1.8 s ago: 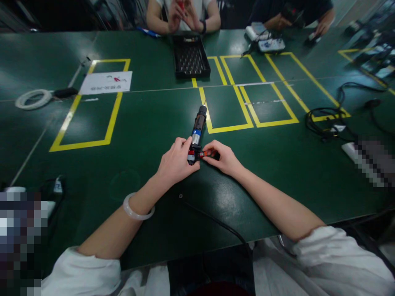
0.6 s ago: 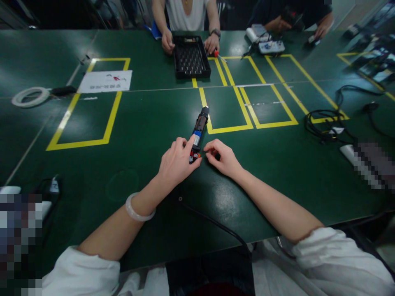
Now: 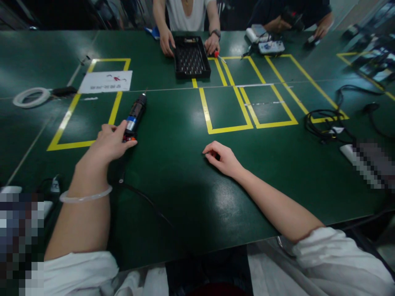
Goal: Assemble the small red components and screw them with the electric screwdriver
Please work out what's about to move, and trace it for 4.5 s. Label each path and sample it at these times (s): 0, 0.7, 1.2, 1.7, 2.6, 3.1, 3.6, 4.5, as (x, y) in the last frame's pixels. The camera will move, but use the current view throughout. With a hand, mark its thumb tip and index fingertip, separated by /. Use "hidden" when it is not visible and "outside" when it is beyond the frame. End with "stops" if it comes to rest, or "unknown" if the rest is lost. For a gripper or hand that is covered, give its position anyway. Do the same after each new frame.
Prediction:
black electric screwdriver with blue label: (134, 118) (98, 117) stops
small red component: (131, 139) (102, 137) (110, 121) (200, 160) stops
left hand: (137, 139)/(127, 125) (113, 137)/(98, 136) (118, 125)/(114, 123) (200, 160)/(205, 146) (202, 161)/(199, 158) (201, 163)/(198, 157) (201, 166)/(199, 156) (198, 151)/(199, 160)
right hand: (207, 155)/(204, 156) (207, 156)/(204, 156) (207, 156)/(203, 155) (201, 167)/(198, 162) (202, 161)/(201, 157) (203, 162)/(201, 156) (204, 162)/(202, 160) (203, 158)/(204, 158)

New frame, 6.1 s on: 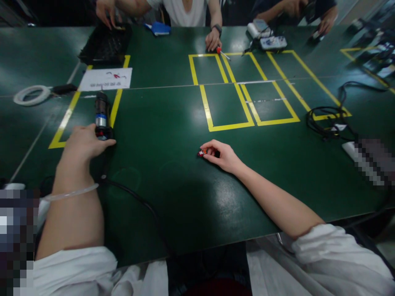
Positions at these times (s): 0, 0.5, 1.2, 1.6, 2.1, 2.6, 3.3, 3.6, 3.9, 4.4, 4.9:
black electric screwdriver with blue label: (125, 116) (152, 117) (200, 132) (200, 132) (200, 130) (165, 118) (115, 115) stops
small red component: (201, 153) (201, 153) (202, 154) (199, 154) (198, 153) (158, 140) (111, 136) (109, 135) (106, 133) (107, 123) (200, 157)
right hand: (204, 156)/(201, 151) (204, 156)/(202, 151) (204, 158)/(204, 157) (204, 157)/(201, 156) (207, 155)/(202, 152) (208, 155)/(202, 150) (207, 154)/(202, 152) (206, 155)/(202, 154) (206, 155)/(202, 154) (206, 155)/(202, 155) (203, 163)/(199, 159)

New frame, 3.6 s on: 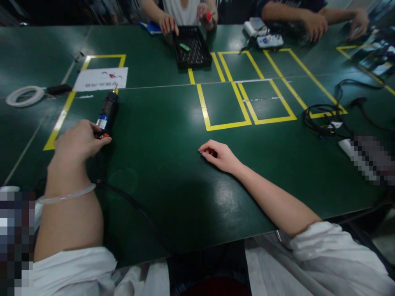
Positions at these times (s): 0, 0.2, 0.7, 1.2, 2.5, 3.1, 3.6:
small red component: (105, 136) (102, 134) (102, 123) (197, 157) stops
left hand: (115, 135)/(100, 134) (111, 134)/(100, 137) (111, 127)/(101, 127) (201, 159)/(203, 142) (201, 158)/(198, 155) (200, 159)/(197, 154) (199, 161)/(197, 153)
right hand: (203, 154)/(199, 153) (203, 154)/(199, 154) (203, 155)/(200, 155) (200, 162)/(196, 159) (201, 158)/(200, 152) stops

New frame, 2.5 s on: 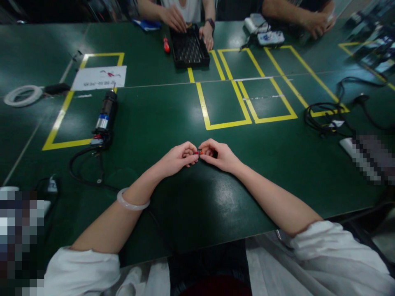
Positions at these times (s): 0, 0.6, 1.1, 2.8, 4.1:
black electric screwdriver with blue label: (106, 117) (106, 117) (106, 117) (112, 115) (199, 131)
left hand: (201, 157)/(198, 155) (200, 159)/(197, 154) (199, 161)/(197, 152) (128, 139)/(109, 129) (197, 158)/(195, 137)

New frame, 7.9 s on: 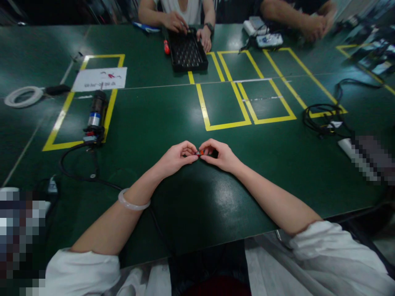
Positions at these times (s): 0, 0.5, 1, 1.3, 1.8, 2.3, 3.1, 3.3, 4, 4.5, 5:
black electric screwdriver with blue label: (96, 117) (96, 117) (96, 117) (96, 117) (96, 117) (106, 117) (200, 128) (203, 130) (203, 128) (152, 118) (108, 116)
small red component: (199, 153) (199, 154) (199, 153) (199, 153) (199, 153) (198, 152) (202, 147) (201, 151) (200, 150) (148, 139) (110, 135)
left hand: (199, 158)/(197, 153) (200, 161)/(196, 152) (200, 159)/(196, 153) (187, 149)/(187, 143) (114, 134)/(91, 125) (130, 138)/(109, 125) (197, 156)/(193, 133) (198, 158)/(196, 135) (201, 152)/(195, 132) (155, 140)/(142, 124) (118, 134)/(99, 125)
right hand: (201, 158)/(200, 152) (202, 157)/(201, 154) (202, 157)/(201, 154) (202, 156)/(201, 152) (202, 156)/(201, 152) (202, 155)/(201, 152) (204, 151)/(204, 150) (202, 153)/(202, 154) (207, 150)/(204, 151) stops

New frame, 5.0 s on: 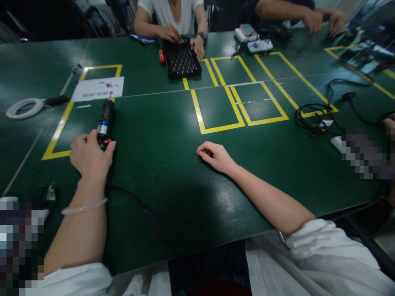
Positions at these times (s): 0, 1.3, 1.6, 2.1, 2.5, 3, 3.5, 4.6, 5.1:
small red component: (108, 141) (196, 157) (198, 155) stops
left hand: (116, 141)/(98, 132) (194, 151)/(197, 148) (197, 154)/(196, 156) (199, 159)/(195, 154) stops
right hand: (200, 153)/(198, 155) (196, 162)/(196, 158) (196, 160)/(197, 156) (197, 155)/(199, 155) (197, 157)/(197, 152) stops

